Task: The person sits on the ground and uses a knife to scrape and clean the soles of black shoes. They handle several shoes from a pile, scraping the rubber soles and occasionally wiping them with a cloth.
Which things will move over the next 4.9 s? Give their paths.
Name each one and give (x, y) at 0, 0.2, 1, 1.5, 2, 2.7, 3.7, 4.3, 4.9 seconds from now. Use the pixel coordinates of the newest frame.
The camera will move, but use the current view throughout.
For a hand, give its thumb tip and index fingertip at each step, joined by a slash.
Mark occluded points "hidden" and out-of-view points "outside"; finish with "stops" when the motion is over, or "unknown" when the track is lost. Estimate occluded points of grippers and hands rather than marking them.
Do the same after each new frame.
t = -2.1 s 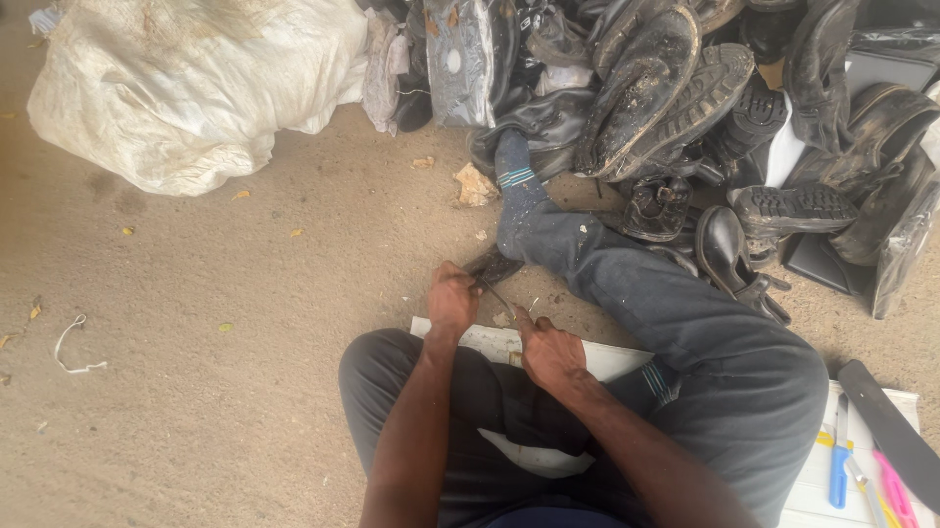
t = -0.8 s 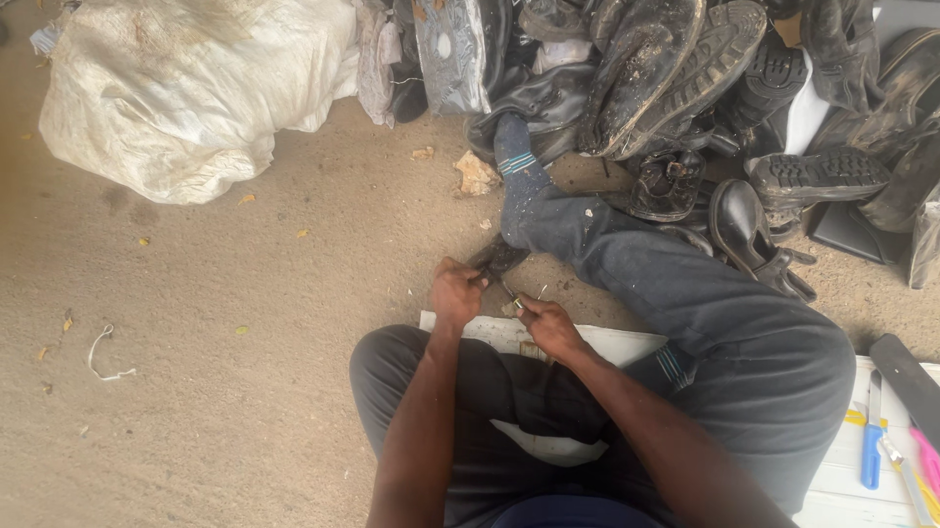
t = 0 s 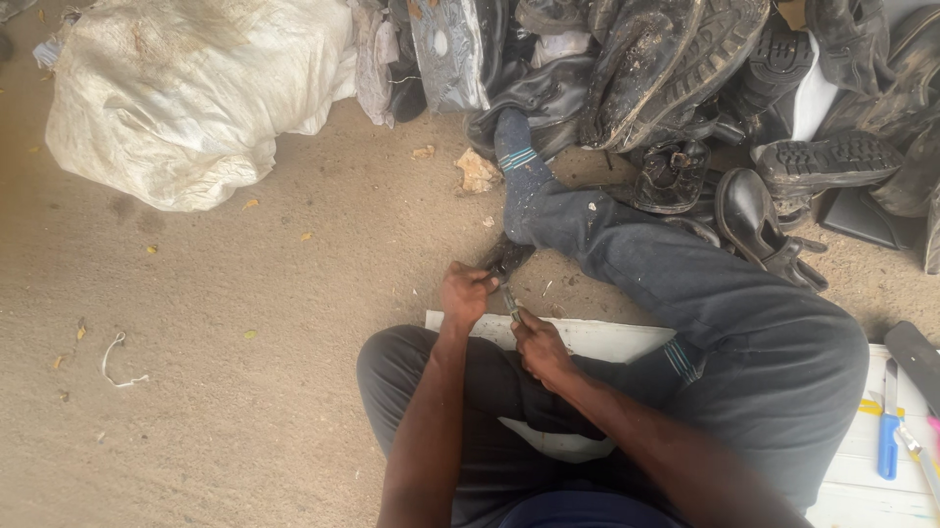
knife with black and yellow handle: (513, 307) (515, 306) (524, 317) (522, 326) (550, 341) (553, 291) (536, 299) (534, 307) (530, 309)
small black shoe upper: (499, 261) (502, 261) (520, 273) (521, 272) (531, 274) (498, 273) (496, 270) (486, 241) (494, 245)
small black shoe sole: (498, 268) (501, 268) (520, 280) (520, 278) (532, 282) (475, 288) (473, 288) (485, 285) (492, 284)
left hand: (498, 277)/(489, 273) (503, 281)/(495, 277) (524, 281)/(520, 275) (518, 277)/(519, 270) (525, 308)/(523, 302) (525, 272)/(524, 261) (518, 260)/(516, 255) (494, 229)/(490, 227) (507, 251)/(504, 245)
right hand: (516, 324)/(519, 305) (514, 319)/(515, 301) (521, 334)/(518, 317) (515, 337)/(517, 321) (553, 356)/(552, 344) (555, 302)/(552, 284) (540, 313)/(536, 297) (537, 320)/(537, 300) (530, 322)/(530, 302)

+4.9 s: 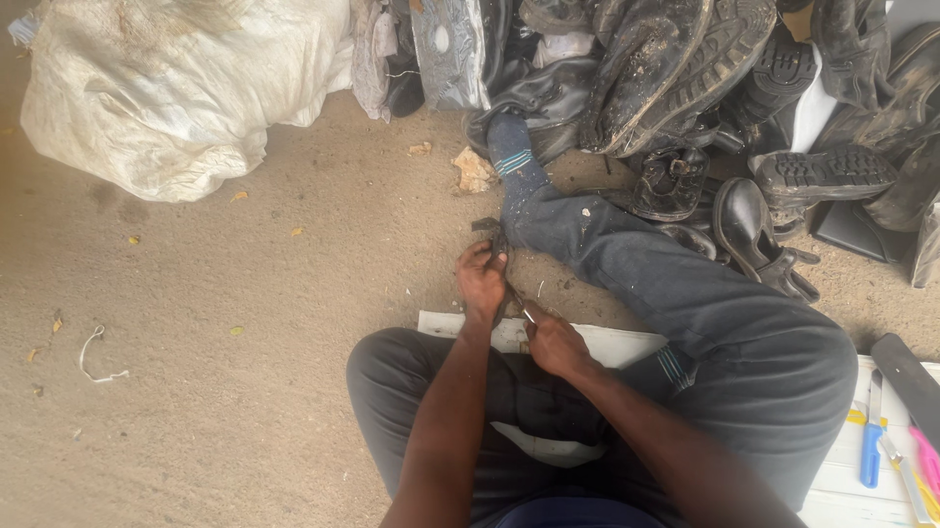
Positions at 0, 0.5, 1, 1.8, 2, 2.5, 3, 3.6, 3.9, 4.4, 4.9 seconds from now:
knife with black and yellow handle: (526, 312) (522, 343) (552, 295) (536, 316) (529, 351) (558, 316) (555, 309) (544, 296) (537, 321) (522, 307) (521, 296)
small black shoe sole: (488, 286) (486, 290) (494, 266) (499, 272) (497, 270) (499, 264) (491, 262) (490, 264) (493, 263) (492, 256) (469, 284)
left hand: (503, 253)/(501, 247) (499, 253)/(494, 248) (505, 232)/(482, 235) (488, 232)/(482, 243) (484, 227)/(480, 239) (494, 245)/(474, 218) (510, 293)/(513, 236) (513, 270)/(507, 258) (517, 264)/(512, 256) (511, 240)/(504, 237) (486, 244)/(479, 250)
right hand: (526, 326)/(525, 305) (526, 355)/(523, 337) (556, 307)/(553, 293) (546, 327)/(541, 317) (531, 355)/(519, 355) (564, 337)/(564, 326) (557, 321)/(556, 309) (544, 306)/(544, 290) (538, 331)/(538, 317) (521, 320)/(522, 303) (521, 308)/(519, 291)

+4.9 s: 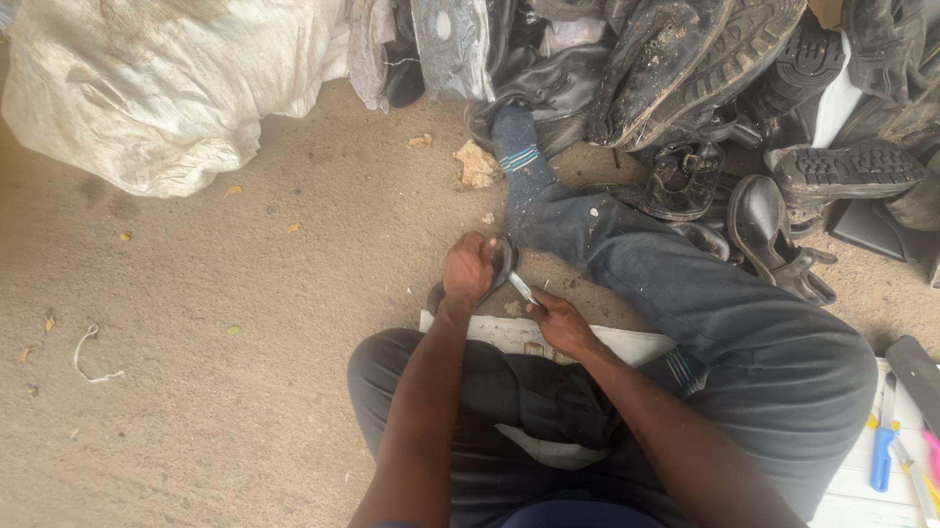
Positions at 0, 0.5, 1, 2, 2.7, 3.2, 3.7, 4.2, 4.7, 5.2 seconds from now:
knife with black and yellow handle: (526, 293) (511, 318) (507, 322) (531, 305) (528, 297) (524, 299) (522, 300) (527, 279) (620, 282) (542, 315)
small black shoe upper: (488, 258) (481, 254) (483, 250) (468, 242) (488, 259) (426, 229) outside hidden hidden hidden
small black shoe sole: (473, 280) (476, 277) (477, 277) (477, 278) (477, 278) (477, 278) (477, 278) (474, 275) (307, 157) hidden
left hand: (490, 240)/(483, 245) (482, 232)/(475, 238) (477, 229)/(471, 236) (463, 222)/(448, 222) (489, 284)/(475, 247) (441, 256)/(413, 242) (863, 317)/(813, 228) (469, 291)/(452, 247) (310, 222)/(273, 176) (497, 105)/(476, 106)
right hand: (526, 306)/(524, 288) (509, 327)/(507, 308) (512, 339)/(508, 324) (540, 320)/(538, 308) (534, 309)/(529, 292) (533, 313)/(532, 304) (531, 315)/(528, 306) (536, 296)/(535, 276) (625, 309)/(627, 279) (551, 331)/(550, 306)

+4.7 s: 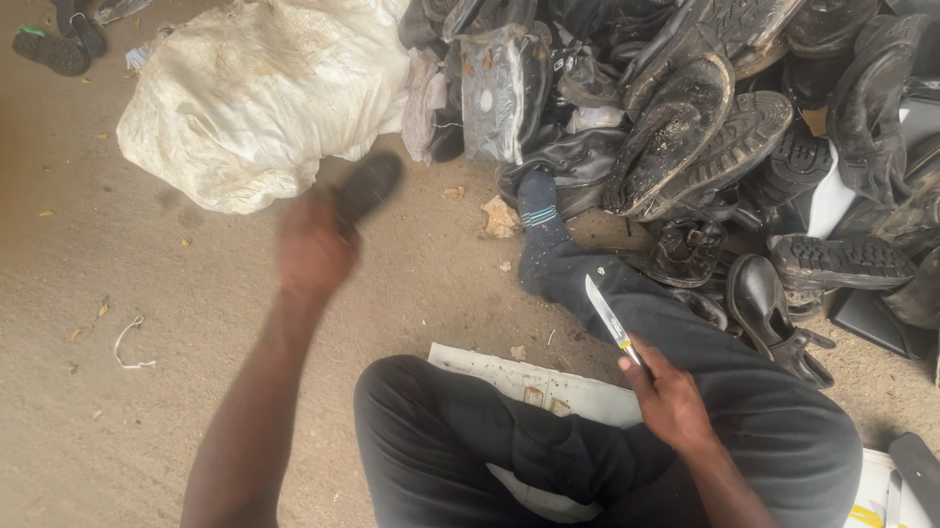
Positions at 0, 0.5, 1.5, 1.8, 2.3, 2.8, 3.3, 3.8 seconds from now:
knife with black and yellow handle: (620, 336) (545, 361) (565, 357) (529, 378) (525, 395) (521, 339) (516, 336) (514, 335)
black leather lace-up shoe: (567, 161) (569, 161) (463, 281) (467, 284) (485, 285) (493, 293) stops
left hand: (351, 245)/(330, 203) (525, 169)/(507, 168) (480, 315)/(448, 295) (480, 320)/(446, 294) (481, 304)/(483, 270) (474, 316)/(477, 310) (476, 328)/(482, 322) (476, 327)/(477, 319)
right hand: (622, 361)/(627, 335) (552, 377)/(555, 354) (569, 380)/(575, 353) (541, 407)/(545, 373) (533, 424)/(538, 391) (526, 357)/(528, 332) (520, 353)/(519, 323) (518, 364)/(515, 328)

